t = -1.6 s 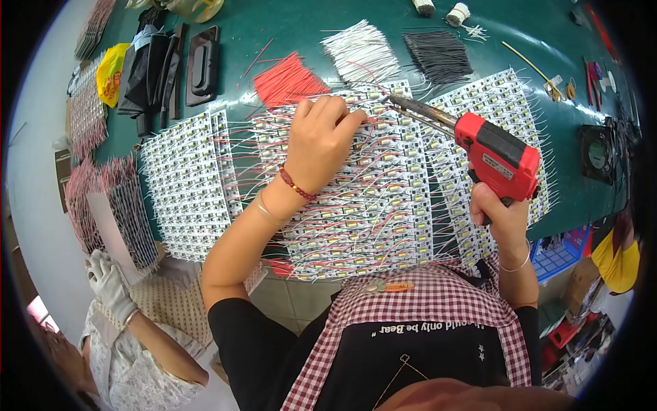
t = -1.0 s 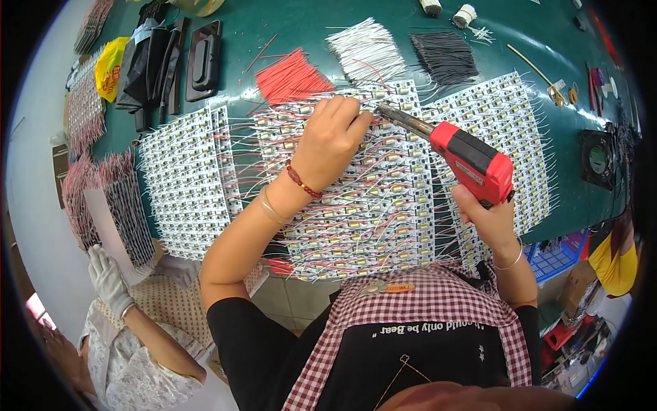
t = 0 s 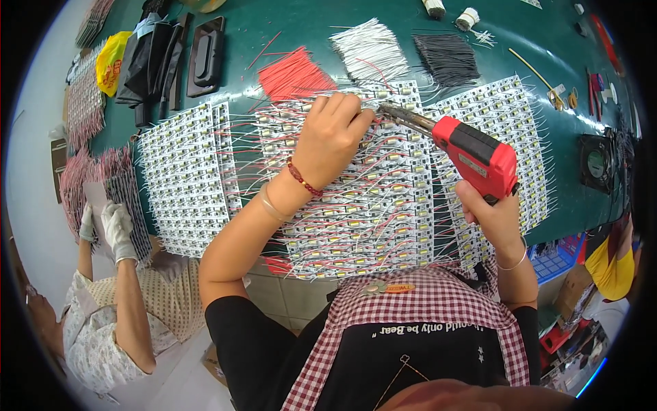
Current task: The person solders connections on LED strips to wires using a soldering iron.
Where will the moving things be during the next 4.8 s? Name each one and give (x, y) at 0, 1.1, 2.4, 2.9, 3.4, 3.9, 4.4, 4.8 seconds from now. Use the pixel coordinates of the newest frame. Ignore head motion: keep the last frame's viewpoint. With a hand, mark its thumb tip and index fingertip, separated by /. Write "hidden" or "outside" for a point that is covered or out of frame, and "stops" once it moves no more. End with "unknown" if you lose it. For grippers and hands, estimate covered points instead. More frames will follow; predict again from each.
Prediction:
red and black soldering gun: (464, 151) (513, 143) (499, 148) (490, 149) (478, 153) (471, 154) (464, 156) (481, 155)
small bunch of red wires: (374, 115) (394, 139) (389, 142) (378, 131) (376, 121) stops
left hand: (359, 123)/(369, 115) (382, 136)/(387, 134) (368, 144)/(385, 140) (363, 134)/(374, 128) (361, 131)/(367, 119) (358, 125)/(371, 119) stops
right hand: (456, 185)/(457, 178) (503, 175)/(498, 157) (485, 187)/(480, 170) (479, 184)/(474, 174) (466, 187)/(465, 190) (459, 188)/(462, 182) (452, 190)/(455, 180) (464, 194)/(466, 180)

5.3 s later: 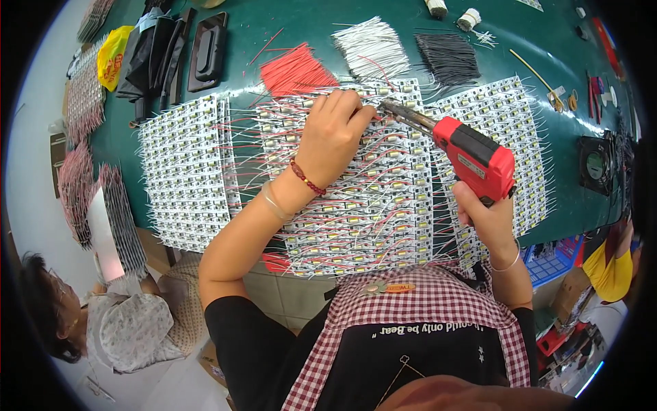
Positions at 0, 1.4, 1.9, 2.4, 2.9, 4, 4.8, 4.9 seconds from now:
red and black soldering gun: (464, 152) (619, 285) (619, 221) (615, 240) (598, 214) (460, 176) (487, 177) (488, 178)
small bunch of red wires: (376, 116) (347, 120) (292, 147) (388, 155) (370, 141) (375, 128) stops
left hand: (360, 118)/(371, 111) (335, 120)/(344, 116) (283, 154)/(284, 151) (378, 153)/(383, 151) (359, 143)/(361, 141) (363, 136)/(372, 130) stops
right hand: (452, 188)/(457, 176) (615, 283)/(618, 270) (612, 212)/(608, 219) (601, 251)/(604, 228) (584, 233)/(580, 205) (445, 210)/(452, 196) (467, 211)/(462, 206) (469, 211)/(463, 204)

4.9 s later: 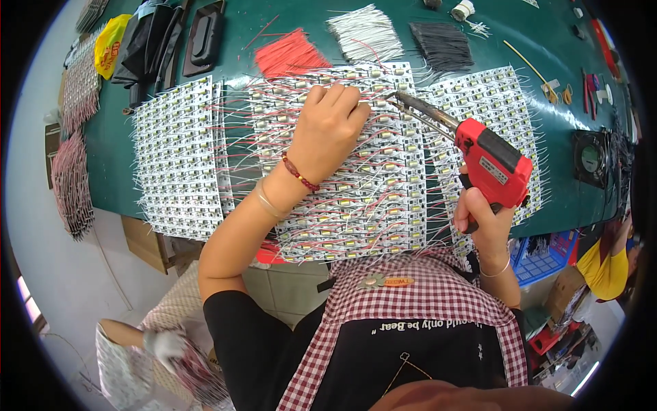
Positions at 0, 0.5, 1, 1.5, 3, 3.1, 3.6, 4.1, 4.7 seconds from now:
red and black soldering gun: (483, 156) (507, 163) (504, 165) (497, 167) (464, 174) (472, 173) (487, 177) (490, 183) (464, 188)
small bunch of red wires: (370, 106) (386, 137) (381, 139) (372, 137) (373, 122) (373, 123) (368, 127) (374, 139) (376, 136)
left hand: (358, 114)/(365, 111) (366, 138)/(378, 134) (367, 149)/(377, 141) (357, 141)/(366, 134) (363, 134)/(372, 124) (363, 133)/(371, 125) (356, 135)/(363, 129) (358, 153)/(371, 142) (363, 153)/(373, 142)
right hand: (466, 189)/(460, 183) (492, 193)/(485, 171) (490, 194)/(482, 173) (481, 199)/(474, 178) (447, 209)/(449, 197) (452, 209)/(453, 201) (468, 211)/(466, 197) (472, 217)/(470, 203) (446, 222)/(449, 204)

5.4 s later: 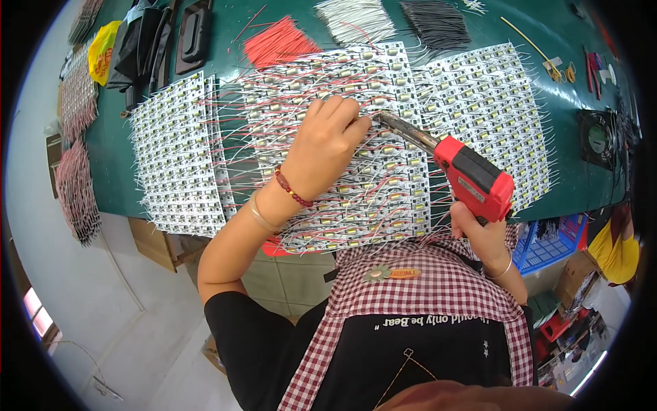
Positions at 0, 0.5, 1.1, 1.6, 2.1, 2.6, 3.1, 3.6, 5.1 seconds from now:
red and black soldering gun: (464, 172) (472, 172) (492, 174) (503, 175) (478, 187) (464, 189) (468, 189) (465, 190) (497, 189)
small bunch of red wires: (370, 117) (369, 115) (336, 124) (373, 132) (372, 133) (373, 133) (372, 132) (373, 132) (366, 155)
left hand: (354, 132)/(366, 123) (355, 129)/(367, 123) (325, 141)/(328, 135) (354, 146)/(373, 135) (356, 146)/(371, 136) (359, 149)/(370, 136) (359, 151)/(369, 138) (360, 150)/(371, 137) (347, 173)/(356, 157)
right hand: (448, 208)/(451, 189) (453, 208)/(455, 196) (470, 210)/(470, 198) (482, 208)/(479, 186) (461, 220)/(459, 211) (446, 225)/(450, 206) (446, 228)/(450, 209) (446, 226)/(451, 204) (476, 219)/(475, 214)

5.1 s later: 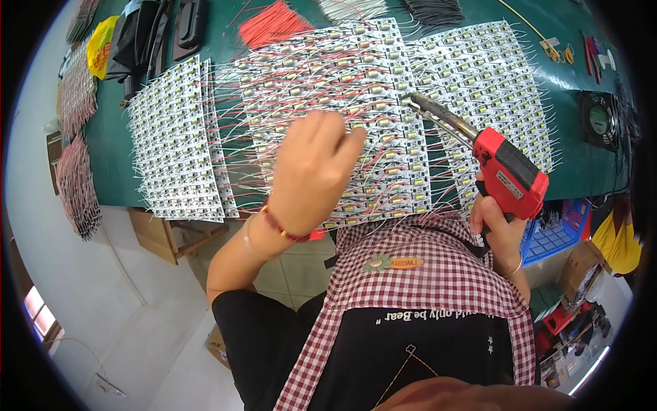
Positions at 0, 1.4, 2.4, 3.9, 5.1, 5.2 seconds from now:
red and black soldering gun: (501, 167) (467, 186) (462, 183) (521, 164) (534, 163) (536, 163)
small bunch of red wires: (360, 129) (372, 123) (372, 124) hidden hidden hidden
small bunch of red wires: hidden hidden hidden hidden (248, 3) outside
left hand: (341, 149)/(350, 132) (359, 146)/(363, 134) (361, 152)/(369, 135) (284, 74)/(277, 73) (243, 11)/(242, 10) (218, 5)/(221, 3)
right hand: (480, 199)/(479, 194) (446, 221)/(448, 200) (444, 217)/(448, 194) (501, 192)/(495, 168) unknown

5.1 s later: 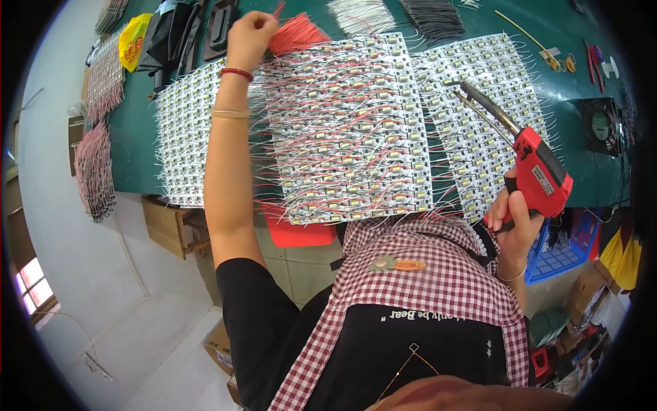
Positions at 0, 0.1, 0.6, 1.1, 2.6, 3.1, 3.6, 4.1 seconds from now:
red and black soldering gun: (534, 165) (535, 165) (533, 163) (481, 148) (521, 168) (542, 193) (542, 190) (524, 201)
small bunch of red wires: (277, 13) (246, 5) (243, 34) (420, 190) hidden (461, 207) (413, 148) (427, 148)
left hand: (272, 20)/(272, 20) (250, 12)/(253, 11) (236, 29)/(242, 22) (414, 173)/(408, 182) (474, 197)/(470, 183) (447, 200)/(452, 199) (396, 159)/(409, 146) (412, 155)/(424, 144)

